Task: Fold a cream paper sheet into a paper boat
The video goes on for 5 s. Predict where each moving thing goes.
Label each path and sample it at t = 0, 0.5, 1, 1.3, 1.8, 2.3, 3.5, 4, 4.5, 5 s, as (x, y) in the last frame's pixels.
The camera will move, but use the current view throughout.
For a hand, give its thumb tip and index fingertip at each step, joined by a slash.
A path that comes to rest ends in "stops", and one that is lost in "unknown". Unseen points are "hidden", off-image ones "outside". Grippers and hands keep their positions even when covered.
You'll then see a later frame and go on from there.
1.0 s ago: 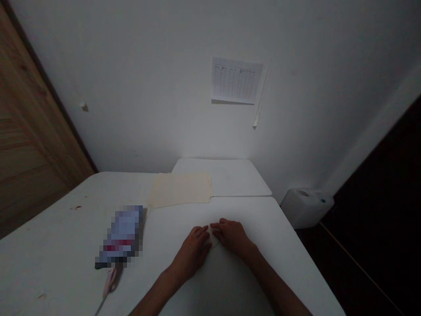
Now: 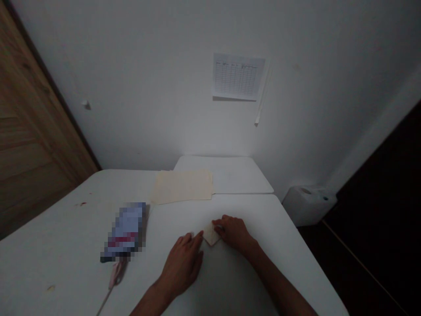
folded cream paper: (211, 234) (212, 235) (212, 234) (212, 233) (212, 234) (209, 234) (213, 232) (214, 228) (213, 222) (211, 223)
left hand: (199, 252)/(206, 234) (200, 247)/(209, 236) (208, 236)/(208, 241) (207, 243)/(208, 238) (205, 247)/(210, 240) (202, 248)/(209, 241) (209, 236)/(207, 232) (209, 232)/(209, 224) (209, 222)/(209, 225) (209, 227)/(213, 225)
right hand: (217, 227)/(213, 223) (216, 228)/(213, 222) (216, 227)/(213, 223) (216, 227)/(213, 222) (216, 232)/(213, 222) (212, 236)/(213, 223) (212, 243)/(217, 223) (214, 239)/(220, 224) (216, 222)/(217, 221) (216, 225)/(212, 223)

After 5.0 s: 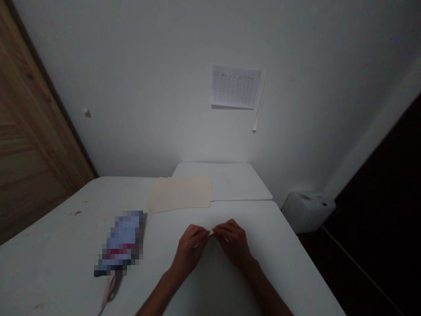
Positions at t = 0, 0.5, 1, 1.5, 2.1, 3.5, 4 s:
left hand: (208, 237)/(212, 235) (207, 237)/(212, 236) (208, 237)/(212, 234) (206, 235)/(206, 225) (205, 234)/(205, 223) (195, 240)/(205, 224) (195, 242)/(208, 226)
right hand: (215, 234)/(211, 232) (216, 235)/(210, 233) (218, 234)/(212, 232) (217, 235)/(212, 232) (223, 230)/(218, 225) (228, 228)/(223, 224) (225, 231)/(219, 229)

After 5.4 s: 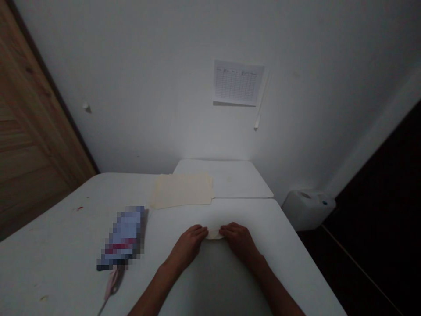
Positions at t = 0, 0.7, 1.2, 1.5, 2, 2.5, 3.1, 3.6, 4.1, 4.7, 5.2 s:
folded cream paper: (214, 233) (215, 236) (216, 235) (217, 234) (218, 240) (220, 242) (220, 239) stops
left hand: (196, 240)/(211, 233) (195, 242)/(209, 236) (206, 243)/(209, 239) (213, 240)/(213, 233) (218, 234)/(217, 237) (218, 233)/(218, 242) (214, 234)/(216, 237) (215, 236)/(221, 235) (213, 235)/(216, 236) (216, 235)/(217, 237) (217, 240)/(221, 233)
right hand: (226, 234)/(218, 234) (231, 243)/(221, 232) (228, 240)/(224, 232) (225, 236)/(225, 228) (225, 230)/(224, 233) (225, 230)/(224, 234) (228, 233)/(224, 234) (230, 236)/(223, 232) (240, 242)/(235, 236) (226, 233)/(224, 234) (223, 235)/(224, 234)

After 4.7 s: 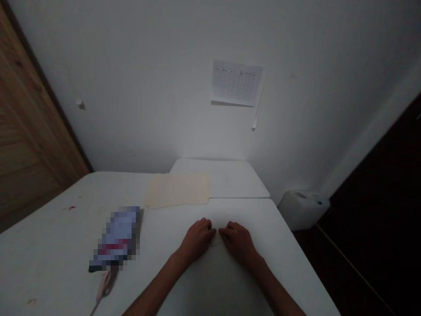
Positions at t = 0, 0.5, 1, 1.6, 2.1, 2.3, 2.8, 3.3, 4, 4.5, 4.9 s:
folded cream paper: (217, 238) (216, 238) (214, 238) (217, 237) (218, 236) (218, 237) (214, 238) (212, 240) (207, 241) (205, 242) (204, 242)
left hand: (212, 235)/(213, 236) (212, 240)/(217, 233) (211, 241)/(213, 235) (212, 242)/(214, 237) (212, 241)/(214, 239) (211, 241)/(213, 240) (207, 244)/(214, 235) (205, 245)/(210, 236) (199, 248)/(204, 237) (197, 251)/(200, 240) (198, 241)/(198, 240)
right hand: (222, 233)/(220, 234) (219, 235)/(220, 233) (217, 234)/(216, 236) (225, 238)/(222, 231) (236, 243)/(233, 235) (231, 240)/(227, 235) (218, 236)/(215, 233) (218, 238)/(215, 234) (212, 237)/(211, 239) (211, 238)/(211, 239) (210, 238)/(208, 233)

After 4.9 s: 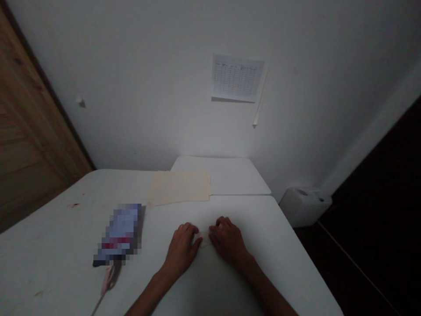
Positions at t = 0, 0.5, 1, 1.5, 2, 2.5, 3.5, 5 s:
folded cream paper: (205, 238) (206, 242) (205, 243) (206, 238) (206, 238) (203, 238) (207, 240) (214, 235)
left hand: (200, 237)/(199, 236) (202, 237)/(200, 240) (201, 237)/(200, 241) (200, 231)/(202, 233) (200, 237)/(202, 233) (191, 250)/(194, 242) (201, 255)/(210, 236) (195, 252)/(196, 236)
right hand: (211, 234)/(210, 230) (208, 235)/(209, 237) (208, 235)/(209, 237) (209, 229)/(209, 230) (208, 232)/(204, 232) (208, 232)/(203, 231) (214, 248)/(207, 237) (239, 243)/(235, 234)

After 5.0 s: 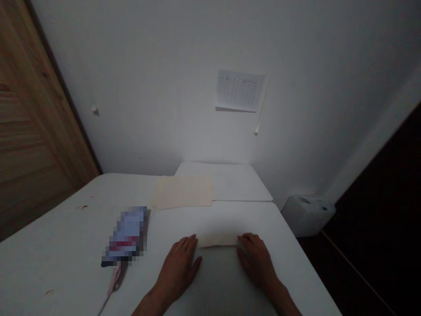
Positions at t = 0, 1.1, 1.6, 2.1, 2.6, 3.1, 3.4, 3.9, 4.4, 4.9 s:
folded cream paper: (217, 240) (213, 226) (211, 225) (213, 225) (213, 226) (213, 225) (212, 224) (212, 225) (212, 226) (215, 228)
left hand: (198, 256)/(199, 240) (202, 224)/(202, 217) (195, 221)/(197, 217) (198, 222)/(198, 218) (200, 221)/(200, 218) (197, 225)/(198, 218) (195, 222)/(195, 220) (197, 226)/(196, 222) (198, 224)/(198, 224) (201, 229)/(203, 226)
right hand: (241, 249)/(237, 239) (227, 226)/(226, 221) (229, 223)/(228, 220) (229, 222)/(228, 220) (228, 224)/(227, 221) (229, 223)/(229, 219) (230, 222)/(231, 219) (230, 223)/(230, 219) (227, 226)/(227, 221) (228, 225)/(227, 221)

